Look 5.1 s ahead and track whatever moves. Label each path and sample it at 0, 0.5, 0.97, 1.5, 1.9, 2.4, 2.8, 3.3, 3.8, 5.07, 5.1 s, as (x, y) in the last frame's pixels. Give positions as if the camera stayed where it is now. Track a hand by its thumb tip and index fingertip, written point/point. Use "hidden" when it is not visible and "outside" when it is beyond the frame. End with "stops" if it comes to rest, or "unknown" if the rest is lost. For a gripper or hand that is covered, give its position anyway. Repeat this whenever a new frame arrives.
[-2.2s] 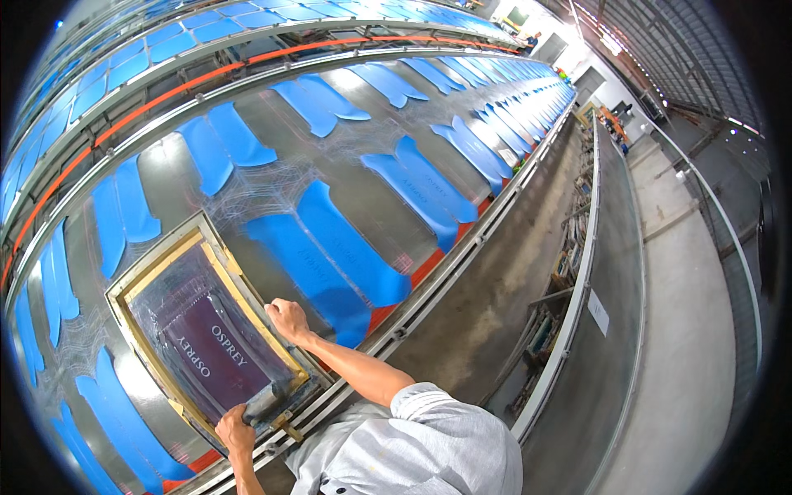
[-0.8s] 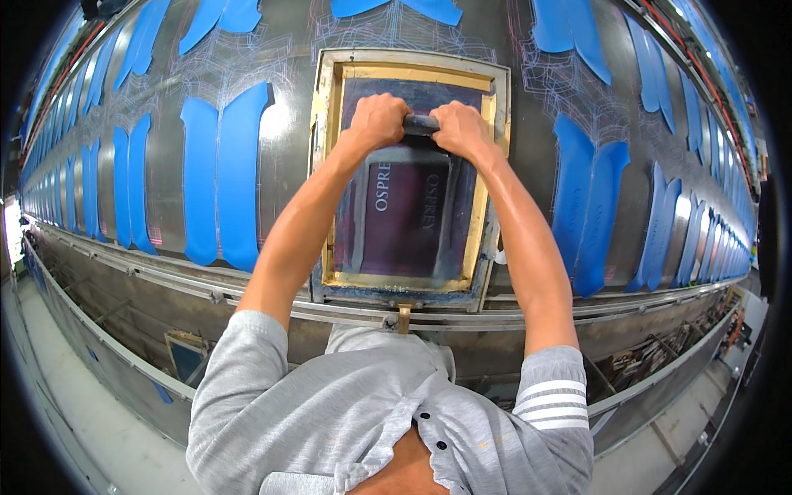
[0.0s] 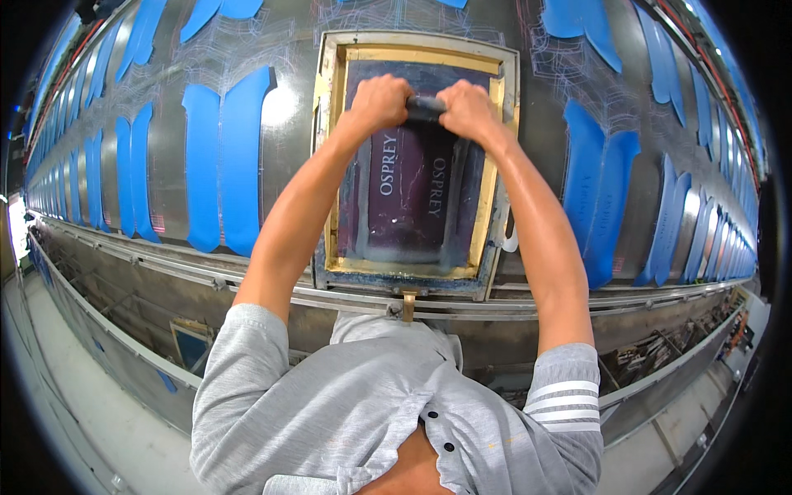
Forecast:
screen printing frame with OSPREY stencil: (413, 173) (413, 173) (413, 173) (413, 173) (413, 173) (413, 173) (421, 161) (406, 159) (413, 164) stops
squeegee with dark handle: (424, 108) (406, 247) (420, 117) (413, 211) (425, 108) (405, 252) (416, 251) (403, 252) (395, 262) (403, 243) (404, 245)
left hand: (397, 107)/(410, 103) (382, 247)/(397, 238) (393, 121)/(406, 115) (385, 212)/(401, 202) (398, 110)/(412, 103) (380, 254)/(394, 242) (387, 254)/(402, 240) (374, 260)/(390, 242) (369, 267)/(385, 255) (379, 242)/(395, 231) (379, 249)/(395, 238)
right hand: (448, 112)/(443, 110) (425, 249)/(424, 244) (443, 123)/(438, 122) (432, 213)/(431, 207) (446, 115)/(444, 109) (425, 247)/(434, 222) (525, 173)/(523, 177) (513, 176)/(507, 186) (508, 171)/(505, 178) (424, 244)/(422, 241) (423, 250)/(420, 248)

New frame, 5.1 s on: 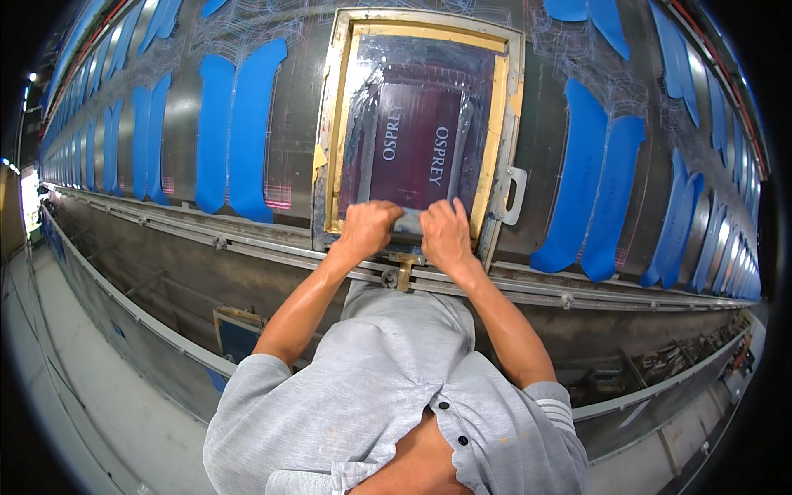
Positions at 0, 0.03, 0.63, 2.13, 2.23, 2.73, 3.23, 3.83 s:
screen printing frame with OSPREY stencil: (416, 141) (416, 141) (416, 141) (416, 141) (416, 141) (416, 141) (415, 141) (292, 132)
squeegee with dark handle: (408, 222) (409, 224) (425, 122) (430, 104) (435, 81) (411, 229) (411, 227) (292, 212)
left hand: (385, 220)/(401, 209) (385, 226)/(400, 216) (396, 119)/(409, 115) (405, 104)/(412, 101) (408, 82)/(416, 77) (384, 232)/(401, 218) (384, 228)/(401, 216) (270, 216)/(284, 202)
right hand: (429, 223)/(427, 221) (427, 230)/(425, 228) (447, 125)/(446, 123) (454, 107)/(450, 107) (459, 85)/(453, 84) (423, 235)/(425, 223) (521, 153)/(521, 162) (396, 133)/(400, 142)

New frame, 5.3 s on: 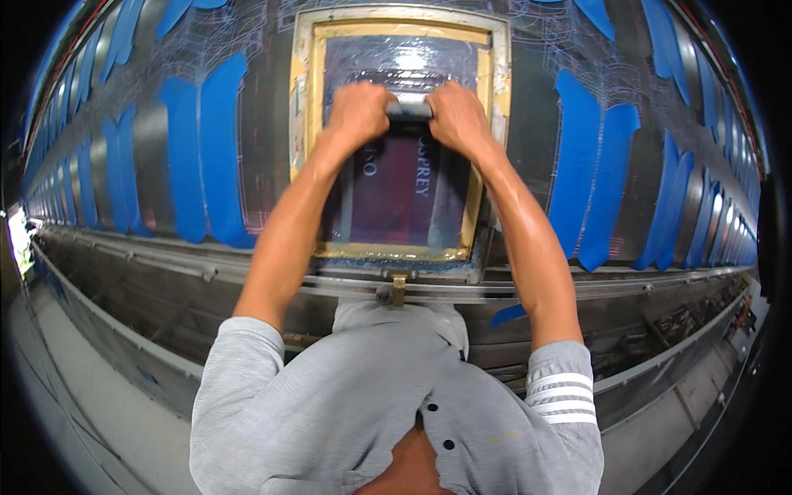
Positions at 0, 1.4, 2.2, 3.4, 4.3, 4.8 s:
screen printing frame with OSPREY stencil: (397, 151) (397, 151) (397, 151) (396, 145) (233, 152) (245, 152)
squeegee with dark handle: (410, 110) (403, 177) (400, 231) (398, 238) (235, 234) (242, 194)
left hand: (379, 111)/(390, 104) (372, 176)/(385, 171) (370, 231)/(388, 220) (368, 241)/(387, 227) (214, 238)/(225, 224) (227, 206)/(232, 190)
right hand: (437, 115)/(433, 110) (434, 178)/(431, 176) (426, 236)/(421, 227) (502, 153)/(510, 153) (321, 146)/(332, 152) (331, 145)/(340, 152)

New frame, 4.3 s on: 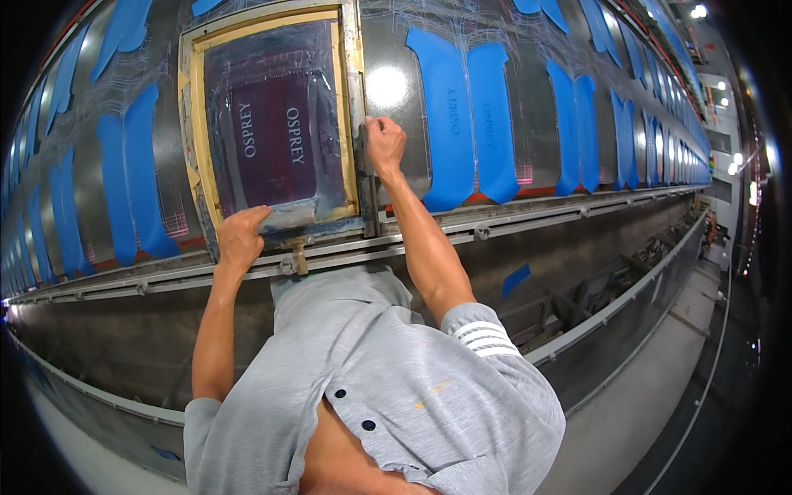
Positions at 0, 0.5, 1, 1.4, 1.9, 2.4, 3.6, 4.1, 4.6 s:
squeegee with dark handle: (280, 219) (282, 175) (286, 61) (280, 180) (284, 72) (287, 210) (279, 97) (286, 197) (296, 209)
left hand: (252, 229)/(266, 209) (262, 193)/(270, 172) (260, 72)/(271, 67) (262, 186)/(274, 175) (262, 79)/(273, 70) (269, 215)/(282, 203) (257, 103)/(269, 97) (264, 207)/(277, 191) (269, 220)/(281, 203)
right hand: (369, 117)/(374, 125) (376, 117)/(379, 126) (294, 58)/(296, 49) (304, 185)/(298, 175) (302, 67)/(300, 69) (308, 211)/(301, 203) (300, 94)/(295, 94) (306, 199)/(301, 190) (381, 114)/(392, 116)

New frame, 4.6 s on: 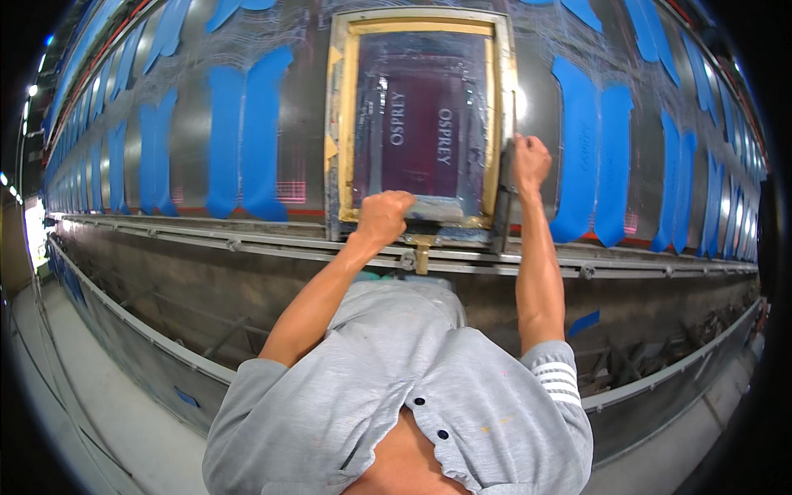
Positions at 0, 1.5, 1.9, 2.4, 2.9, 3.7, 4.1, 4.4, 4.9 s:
screen printing frame with OSPREY stencil: (421, 125) (261, 126) stops
squeegee with dark handle: (427, 208) (276, 110) (287, 74) (274, 194) (284, 101) (286, 78) (271, 200) (280, 118) (276, 152)
left hand: (397, 212)/(414, 199) (260, 117)/(269, 110) (266, 78)/(278, 75) (256, 195)/(269, 190) (262, 104)/(276, 99) (266, 84)/(276, 82) (257, 200)/(266, 192) (261, 122)/(275, 118) (258, 155)/(270, 149)
right hand: (521, 136)/(528, 141) (361, 121)/(376, 118) (302, 76)/(306, 73) (289, 196)/(289, 189) (299, 98)/(299, 96) (300, 80)/(301, 77) (286, 203)/(283, 196) (295, 118)/(295, 116) (292, 155)/(288, 150)

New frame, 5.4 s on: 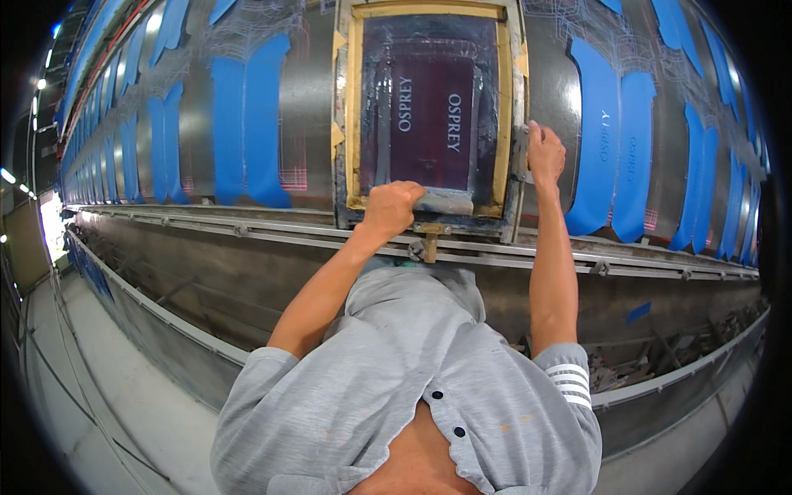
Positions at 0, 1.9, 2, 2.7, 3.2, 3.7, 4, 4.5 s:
screen printing frame with OSPREY stencil: (429, 111) (262, 130) stops
squeegee with dark handle: (434, 200) (286, 71) (289, 68) (303, 193) (347, 189) (286, 151) (287, 79) (279, 184)
left hand: (406, 201)/(422, 191) (274, 79)/(284, 71) (274, 75)/(283, 67) (292, 186)/(304, 174) (325, 193)/(327, 189) (274, 157)/(281, 152) (267, 87)/(275, 83) (267, 185)/(272, 180)
right hand: (532, 122)/(540, 130) (291, 75)/(302, 60) (294, 75)/(304, 62) (314, 190)/(315, 184) (350, 193)/(345, 182) (299, 151)/(298, 146) (301, 82)/(303, 79) (291, 184)/(289, 181)

